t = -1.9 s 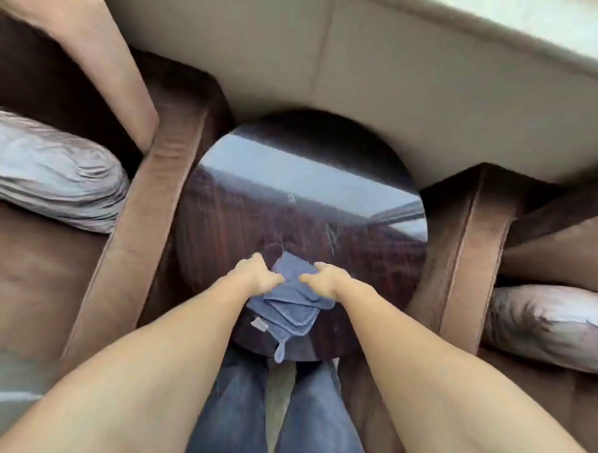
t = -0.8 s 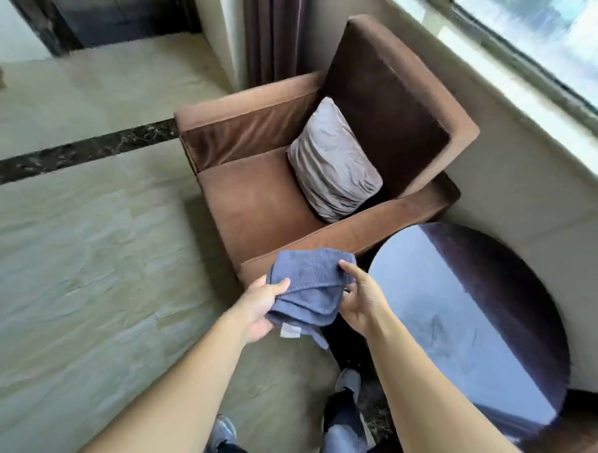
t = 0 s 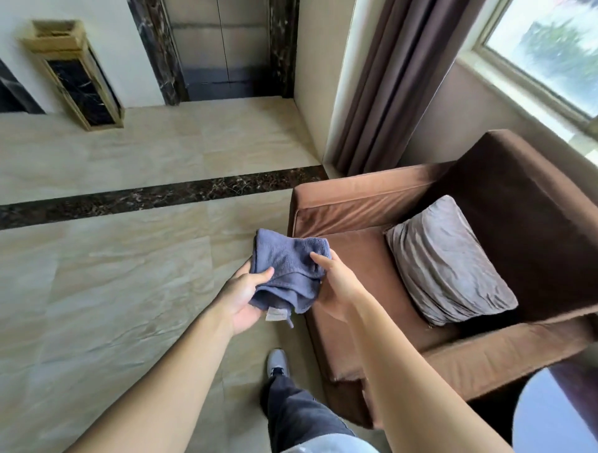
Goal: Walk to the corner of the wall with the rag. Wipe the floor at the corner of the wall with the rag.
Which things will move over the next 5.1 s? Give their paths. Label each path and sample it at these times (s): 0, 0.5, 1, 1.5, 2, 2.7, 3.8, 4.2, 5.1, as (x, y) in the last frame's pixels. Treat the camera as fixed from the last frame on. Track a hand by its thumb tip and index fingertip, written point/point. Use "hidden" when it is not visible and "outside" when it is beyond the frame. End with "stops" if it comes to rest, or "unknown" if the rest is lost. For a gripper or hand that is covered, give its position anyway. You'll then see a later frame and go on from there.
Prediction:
folded blue-gray rag: (290, 271) (273, 143) (274, 75) (300, 85) (305, 152) (298, 137) (289, 116) (288, 113) (286, 111)
left hand: (275, 271)/(281, 256) (260, 140)/(264, 135) (266, 67)/(271, 72) (295, 83)/(294, 85) (304, 155)/(302, 152) (281, 130)/(275, 125) (280, 127)/(274, 123) (281, 122)/(275, 121) (269, 106)/(267, 103)
right hand: (310, 258)/(306, 249) (285, 132)/(283, 137) (282, 70)/(285, 67) (305, 81)/(305, 81) (313, 151)/(315, 149) (296, 136)/(299, 132) (283, 117)/(287, 111) (282, 114)/(285, 109) (281, 111)/(287, 109)

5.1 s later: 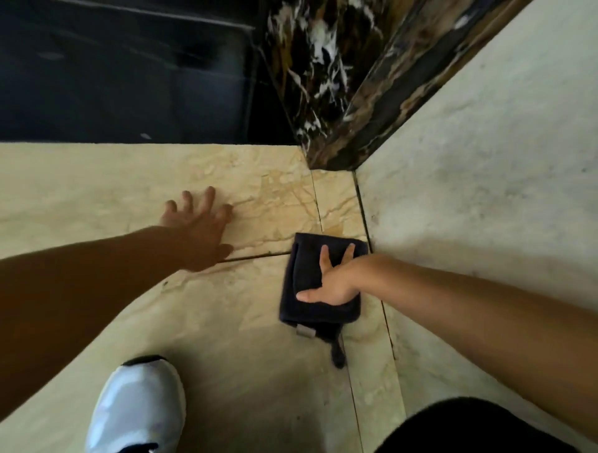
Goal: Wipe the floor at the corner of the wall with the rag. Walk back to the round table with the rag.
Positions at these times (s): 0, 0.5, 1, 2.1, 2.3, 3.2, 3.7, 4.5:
folded blue-gray rag: (322, 283) (265, 183) (236, 80) (286, 246) (292, 205) (188, 52) (211, 248) hidden
left hand: (233, 243)/(230, 202) (199, 154)/(184, 129) (203, 157)/(187, 140) (247, 196)/(227, 175) (229, 203)/(216, 173) (195, 132)/(170, 116) (201, 239)/(192, 249) unknown
right hand: (297, 292)/(325, 245) (215, 176)/(267, 148) (197, 75)/(220, 49) (251, 243)/(271, 213) (273, 206)/(276, 177) (171, 55)/(172, 27) (221, 265)/(204, 254) unknown

